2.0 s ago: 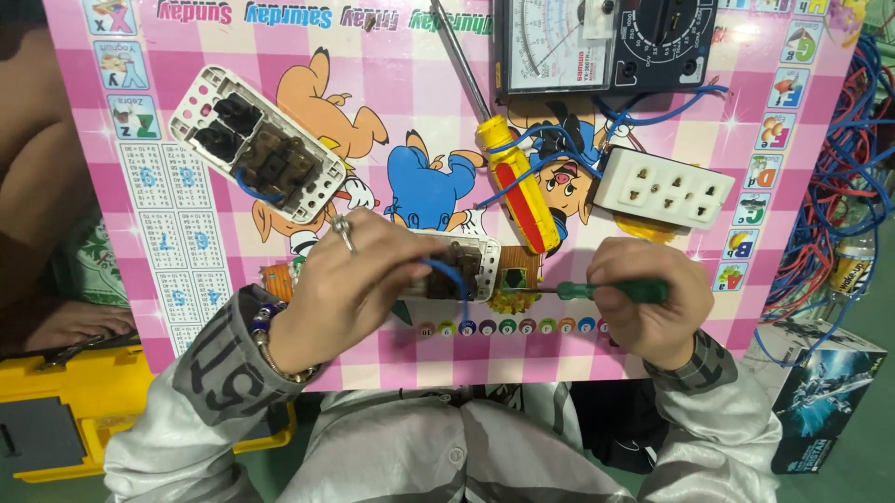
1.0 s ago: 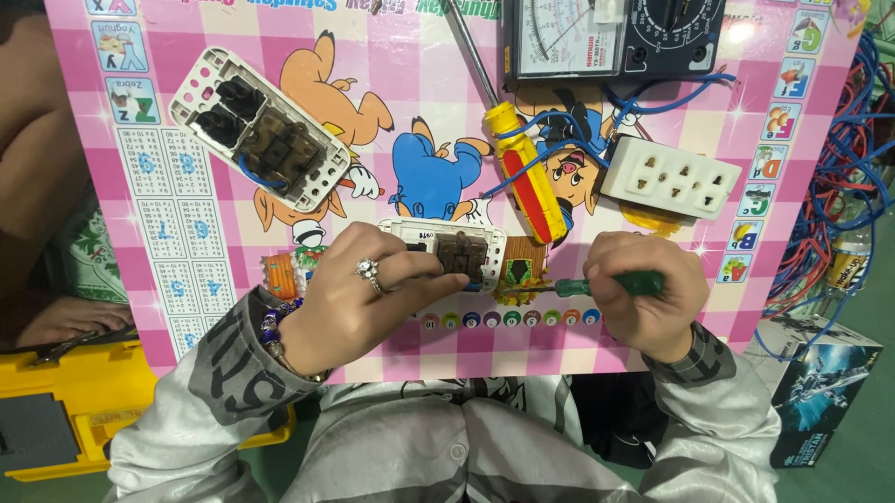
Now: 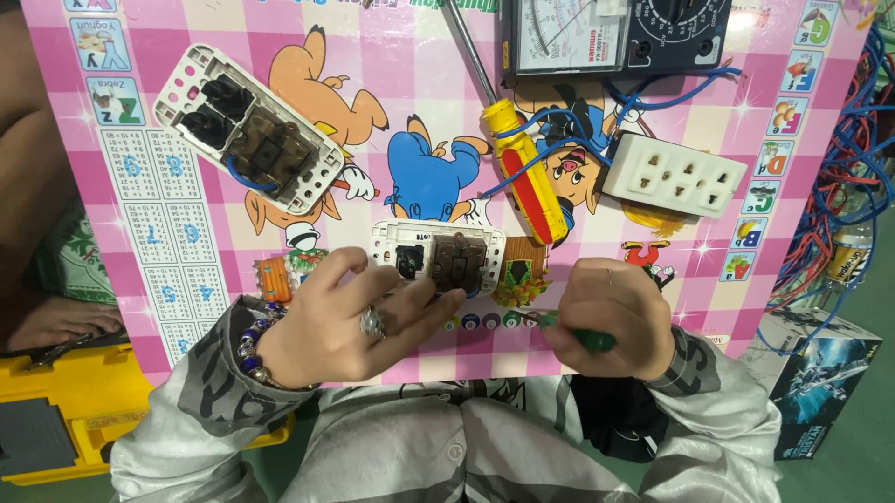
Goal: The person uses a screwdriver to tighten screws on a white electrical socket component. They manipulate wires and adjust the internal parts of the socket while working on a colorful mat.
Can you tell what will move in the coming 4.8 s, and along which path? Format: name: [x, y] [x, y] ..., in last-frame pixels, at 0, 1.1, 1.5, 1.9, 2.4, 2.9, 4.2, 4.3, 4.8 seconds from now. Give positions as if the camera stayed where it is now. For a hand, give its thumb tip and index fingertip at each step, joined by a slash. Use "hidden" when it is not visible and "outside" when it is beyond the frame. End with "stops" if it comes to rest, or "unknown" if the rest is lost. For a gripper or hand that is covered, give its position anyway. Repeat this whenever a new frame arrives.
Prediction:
green-handled screwdriver: [573, 331] [512, 321] [518, 306] [517, 301] [531, 249] [531, 235] [517, 231] [516, 231] [526, 248]
white socket with one switch module: [439, 257] [439, 258] [437, 260] [440, 258] [453, 221] [466, 211] [477, 212] [478, 215] [472, 223]
short blue wire: hidden [475, 303] [456, 275] [457, 267] [471, 212] [476, 200] [468, 189] [470, 194] [475, 209]
left hand: [445, 289]/[458, 293] [450, 304]/[461, 308] [466, 343]/[427, 347] [452, 290]/[452, 278] [484, 274]/[473, 233] [493, 235]/[477, 222] [497, 244]/[486, 236] [497, 244]/[487, 238] [494, 253]/[484, 249]
right hand: [546, 327]/[572, 329] [479, 309]/[487, 300] [482, 297]/[485, 291] [479, 294]/[479, 291] [494, 240]/[490, 232] [496, 229]/[488, 217] [510, 241]/[515, 225] [509, 245]/[512, 229] [516, 259]/[509, 221]

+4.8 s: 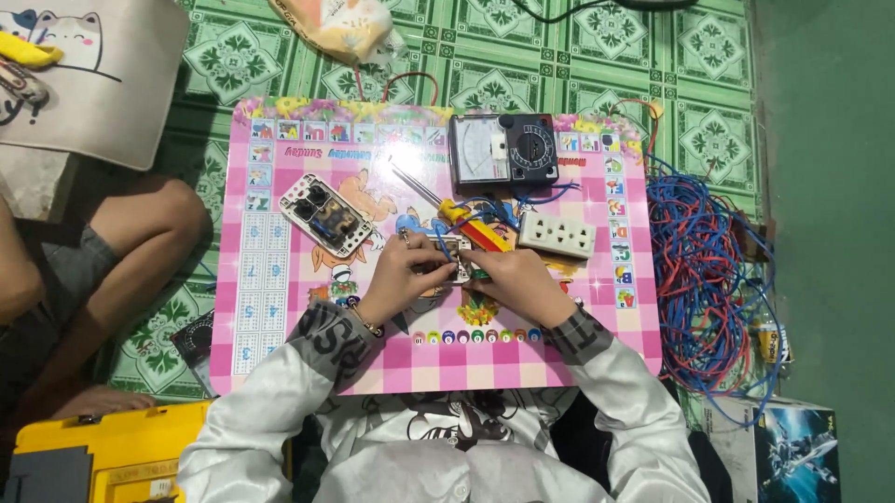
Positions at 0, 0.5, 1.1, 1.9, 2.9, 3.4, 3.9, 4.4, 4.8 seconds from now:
green-handled screwdriver: [478, 275] [476, 294] [477, 312] [475, 301] [482, 293] [517, 273] [500, 289] stops
left hand: [455, 266]/[449, 264] [451, 263]/[444, 260] [446, 261]/[446, 257] [443, 257]/[437, 258] [437, 281]/[449, 250] [435, 269]/[444, 246] [438, 273]/[445, 245] [437, 266]/[446, 246] [435, 266]/[445, 248]
right hand: [473, 284]/[465, 258] [469, 292]/[464, 276] [462, 304]/[456, 292] [459, 297]/[458, 282] [462, 287]/[462, 278] [527, 291]/[515, 272] [495, 297]/[494, 286] [487, 297]/[493, 284] [486, 299]/[490, 288]

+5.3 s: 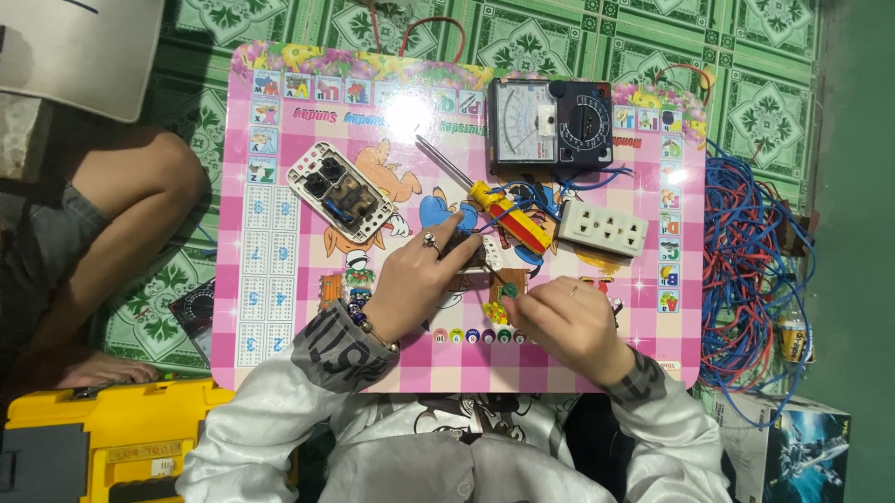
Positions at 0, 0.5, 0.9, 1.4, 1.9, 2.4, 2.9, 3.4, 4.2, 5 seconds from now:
green-handled screwdriver: [509, 291] [504, 288] [503, 283] [540, 285] [546, 290] [545, 298] [543, 295] [551, 287] [534, 303] [534, 295]
left hand: [464, 260]/[479, 239] [459, 259]/[477, 239] [459, 257]/[475, 237] [462, 266]/[475, 234] [459, 282]/[484, 241] [459, 283]/[486, 240] [462, 281]/[487, 241] [469, 279]/[489, 244] stops
right hand: [510, 302]/[517, 303] [523, 302]/[525, 305] [525, 299]/[517, 292] [541, 292]/[534, 278] [539, 295]/[544, 289] [535, 300]/[542, 296] [528, 294]/[541, 292] [566, 305]/[537, 278] [543, 341]/[537, 310] [547, 316]/[539, 298]

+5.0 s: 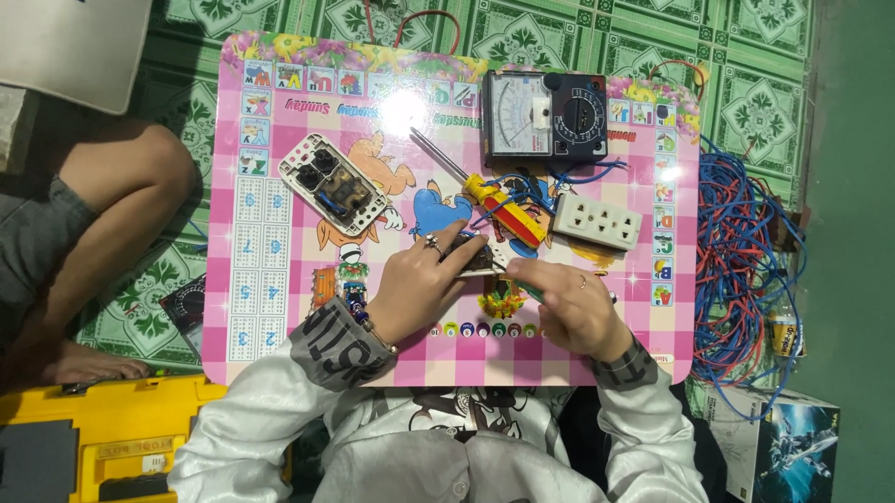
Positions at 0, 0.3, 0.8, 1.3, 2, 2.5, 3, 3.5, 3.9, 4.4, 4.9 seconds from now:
green-handled screwdriver: [529, 289] [530, 290] [525, 302] [531, 286] [525, 300] [525, 302] [525, 311] [528, 301] [520, 293] stops
right hand: [542, 311]/[534, 292] [536, 319]/[536, 302] [530, 322]/[526, 322] [542, 301]/[550, 301] [536, 335]/[528, 324] [523, 328]/[535, 320] [518, 331]/[530, 324] [535, 324]/[513, 316] [512, 311]/[524, 306] [539, 309]/[531, 303] [533, 323]/[532, 313]

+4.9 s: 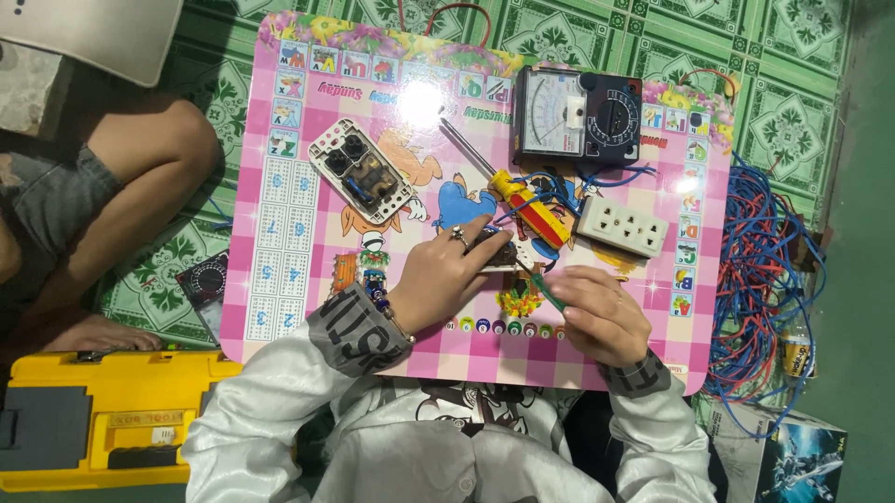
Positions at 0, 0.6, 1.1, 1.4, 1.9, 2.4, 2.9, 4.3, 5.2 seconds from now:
green-handled screwdriver: [548, 292] [550, 294] [547, 293] [550, 297] [549, 299] [554, 293] [555, 296] [568, 281] [564, 275]
right hand: [556, 322]/[556, 312] [565, 329]/[566, 308] [550, 328]/[562, 316] [561, 313]/[560, 314] [545, 312]/[557, 320] [543, 319]/[569, 318] [546, 308]/[560, 311] [583, 296]/[596, 294] [576, 284]/[585, 279]

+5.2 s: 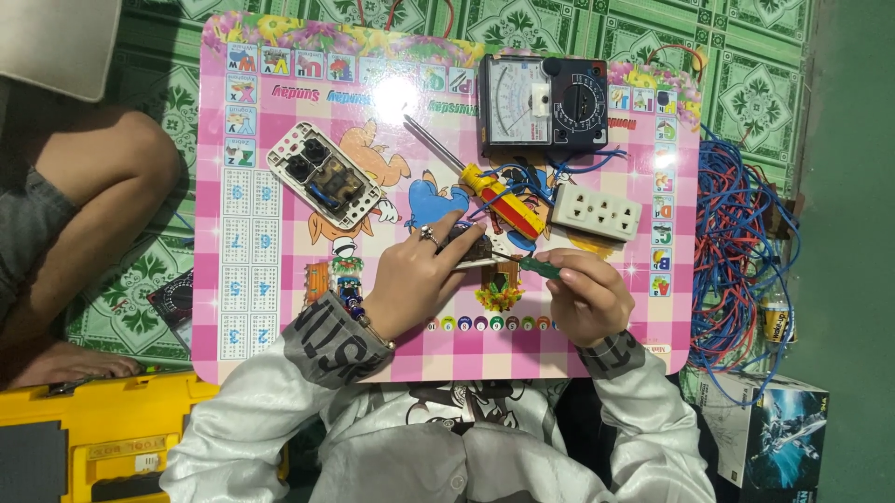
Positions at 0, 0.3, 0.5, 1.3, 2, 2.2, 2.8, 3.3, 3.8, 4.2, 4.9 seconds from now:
green-handled screwdriver: [537, 267] [536, 268] [532, 275] [507, 278] [507, 268] [505, 266] [506, 264] [520, 259] [516, 259] [568, 246] [529, 256]
right hand: [549, 275]/[557, 270] [542, 280]/[556, 274] [533, 288]/[546, 286] [523, 296]/[499, 296] [519, 275]/[509, 276] [517, 274]/[508, 271] [512, 272]/[507, 270] [514, 271]/[527, 252] [512, 263]/[529, 263] [563, 251]/[604, 234] [527, 264]/[548, 260]

